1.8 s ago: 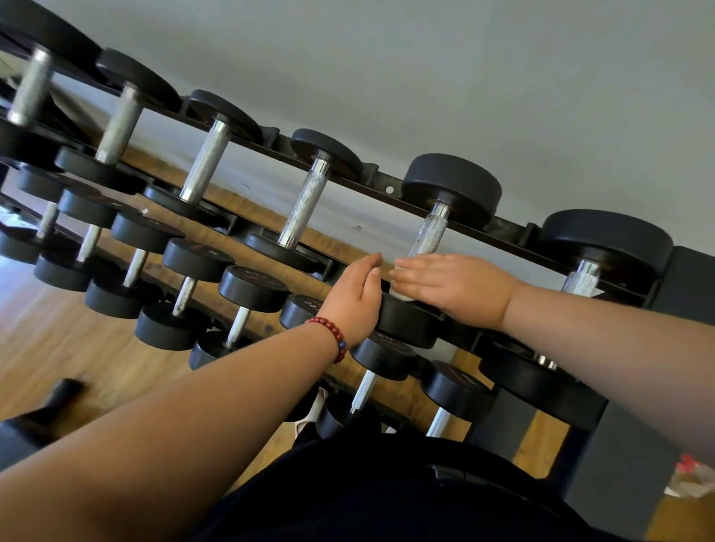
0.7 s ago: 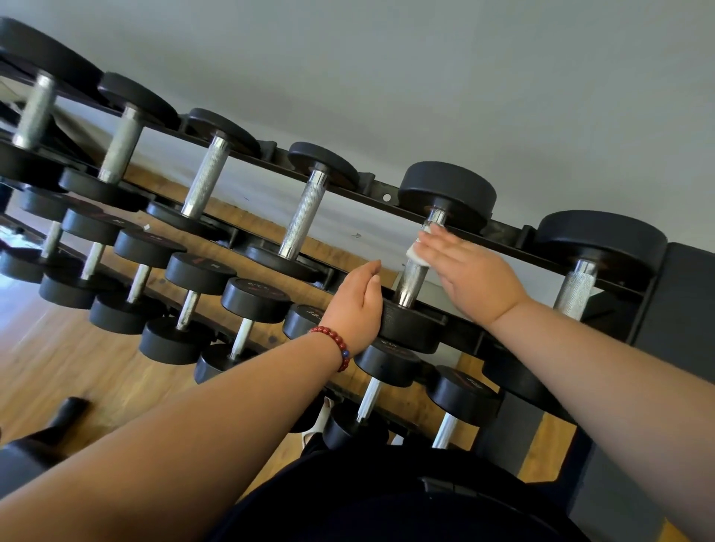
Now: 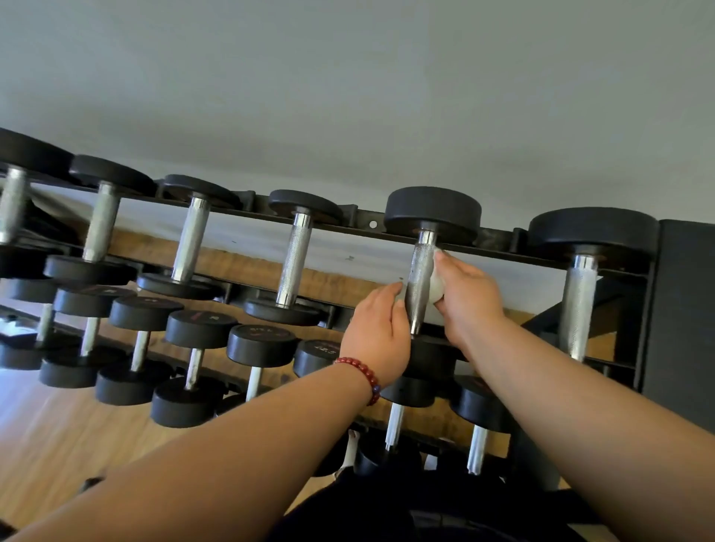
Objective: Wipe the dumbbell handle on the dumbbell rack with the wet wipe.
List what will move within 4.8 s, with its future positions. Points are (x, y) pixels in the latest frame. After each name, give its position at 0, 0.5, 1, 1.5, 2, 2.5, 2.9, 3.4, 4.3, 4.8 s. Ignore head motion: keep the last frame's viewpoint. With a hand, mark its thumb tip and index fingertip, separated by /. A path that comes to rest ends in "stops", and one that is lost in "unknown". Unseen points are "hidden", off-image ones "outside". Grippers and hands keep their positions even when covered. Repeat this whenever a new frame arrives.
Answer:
white wet wipe: (436, 286) (436, 271) (433, 279) (437, 263) (432, 288) (431, 294) (427, 314) (441, 306) (429, 308) (432, 296)
right hand: (433, 251)/(429, 252) (428, 251)/(427, 253) (427, 258)/(428, 255) (430, 245)/(432, 246) (423, 269)/(426, 263) (422, 276)/(420, 273) (420, 299)/(414, 295) (437, 291)/(430, 286) (421, 313)/(400, 294) (423, 302)/(406, 283)

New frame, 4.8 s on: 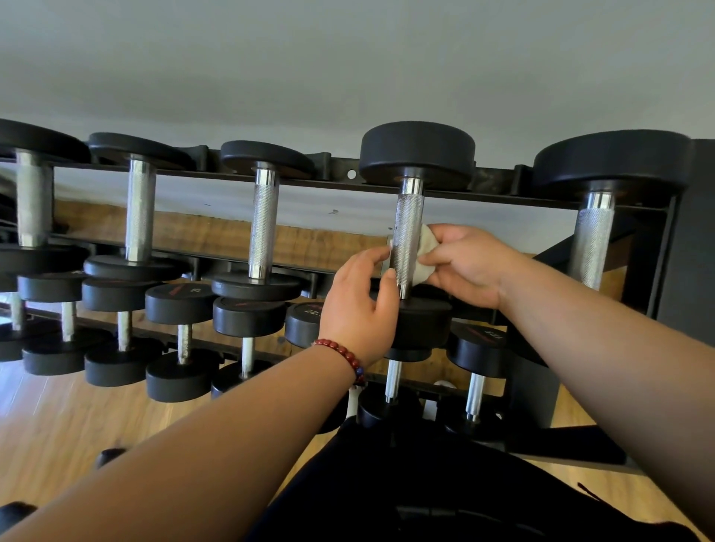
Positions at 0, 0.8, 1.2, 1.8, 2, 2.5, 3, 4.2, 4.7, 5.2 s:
white wet wipe: (425, 255) (428, 251) (428, 248) (428, 246) (433, 219) (432, 228) (440, 243) (377, 235) (385, 210) (387, 233)
left hand: (389, 267)/(392, 243) (389, 269)/(392, 245) (389, 269)/(392, 245) (389, 269)/(394, 243) (390, 269)/(395, 242) (389, 269)/(392, 243) (395, 266)/(388, 239) (384, 224)/(392, 212) (386, 203)/(395, 190) (386, 226)/(399, 210)
right hand: (415, 263)/(394, 242) (419, 253)/(401, 242) (420, 250)/(399, 237) (418, 248)/(398, 234) (422, 226)/(405, 211) (421, 230)/(405, 215) (446, 242)/(431, 215) (390, 285)/(400, 263) stops

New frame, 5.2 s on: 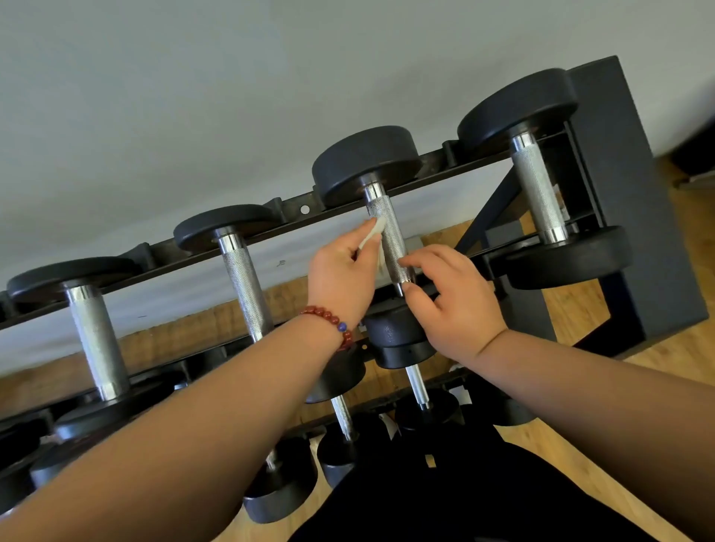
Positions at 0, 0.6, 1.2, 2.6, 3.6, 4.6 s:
white wet wipe: (374, 238) (376, 236) (388, 280) (378, 271) (377, 268) (374, 264)
left hand: (372, 231)/(374, 214) (374, 221)/(375, 208) (389, 263)/(395, 255) (382, 258)/(389, 248) (377, 265)/(388, 253) (384, 265)/(394, 247)
right hand: (407, 279)/(398, 258) (409, 278)/(401, 258) (411, 279)/(402, 259) (408, 280)/(405, 247) stops

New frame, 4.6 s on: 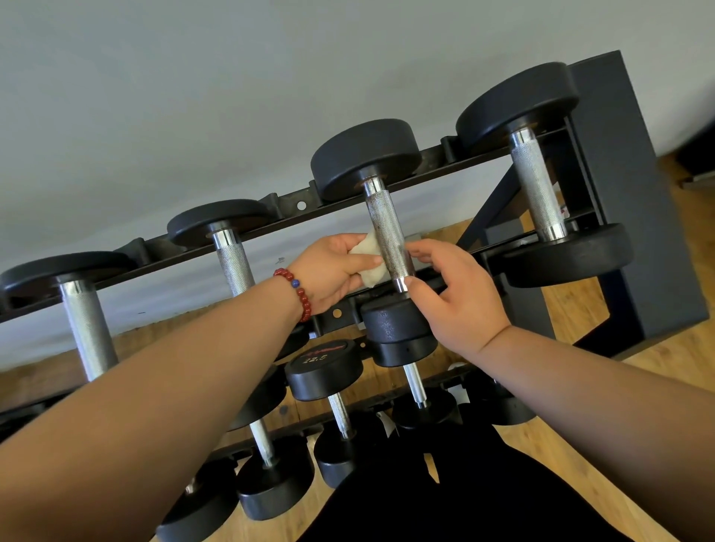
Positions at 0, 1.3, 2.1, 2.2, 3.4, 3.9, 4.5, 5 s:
white wet wipe: (370, 260) (375, 269) (359, 217) (366, 238) hidden (471, 229) (492, 229) (496, 229)
left hand: (380, 262)/(390, 244) (381, 271)/(392, 256) (367, 221)/(379, 201) (373, 237)/(388, 219) (365, 292)/(389, 227) (446, 262)/(462, 188) (467, 262)/(486, 190) (472, 258)/(489, 191)
right hand: (408, 275)/(404, 243) (385, 304)/(405, 219) (386, 302)/(401, 222) (386, 301)/(400, 222) (456, 270)/(452, 244) (536, 234)/(520, 212) (544, 237)/(533, 204) (553, 235)/(533, 208)

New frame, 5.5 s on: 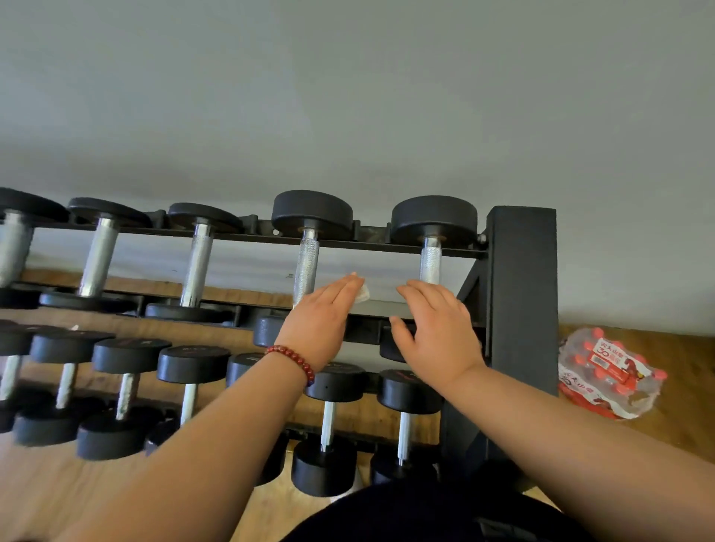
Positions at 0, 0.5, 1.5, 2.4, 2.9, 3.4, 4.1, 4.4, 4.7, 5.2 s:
white wet wipe: (361, 293) (405, 295) (416, 284) (419, 285) (416, 297) (421, 276) (419, 273) (420, 261) (422, 249) (425, 254)
left hand: (342, 308)/(360, 264) (406, 301)/(401, 283) (406, 301)/(397, 287) (403, 304)/(397, 288) (405, 310)/(396, 293) (404, 312)/(399, 294) (403, 312)/(398, 295) (403, 312)/(398, 295) (402, 312)/(396, 294) (410, 307)/(400, 289)
right hand: (393, 317)/(398, 288) (424, 298)/(408, 263) (461, 298)/(422, 280) (454, 281)/(420, 275) (449, 306)/(417, 302) (448, 278)/(416, 274) (447, 288)/(416, 283) (447, 281)/(416, 274) (447, 271)/(418, 260) (453, 264)/(427, 245)

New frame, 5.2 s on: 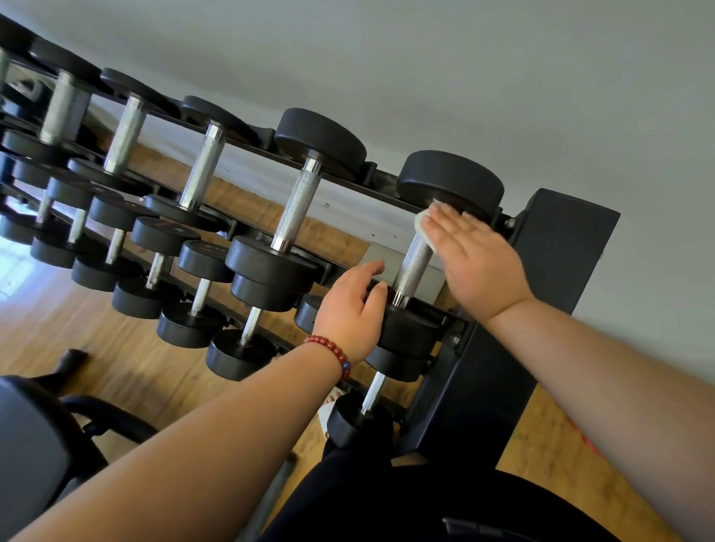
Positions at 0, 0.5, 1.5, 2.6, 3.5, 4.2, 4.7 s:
white wet wipe: (423, 225) (413, 269) (447, 241) (444, 239) (437, 262) (422, 296) (423, 293)
right hand: (451, 246)/(429, 215) (431, 289)/(409, 261) (444, 231)/(436, 220) (445, 231)/(431, 234) (435, 259)/(423, 250) (422, 290)/(407, 292) (416, 286)/(403, 279)

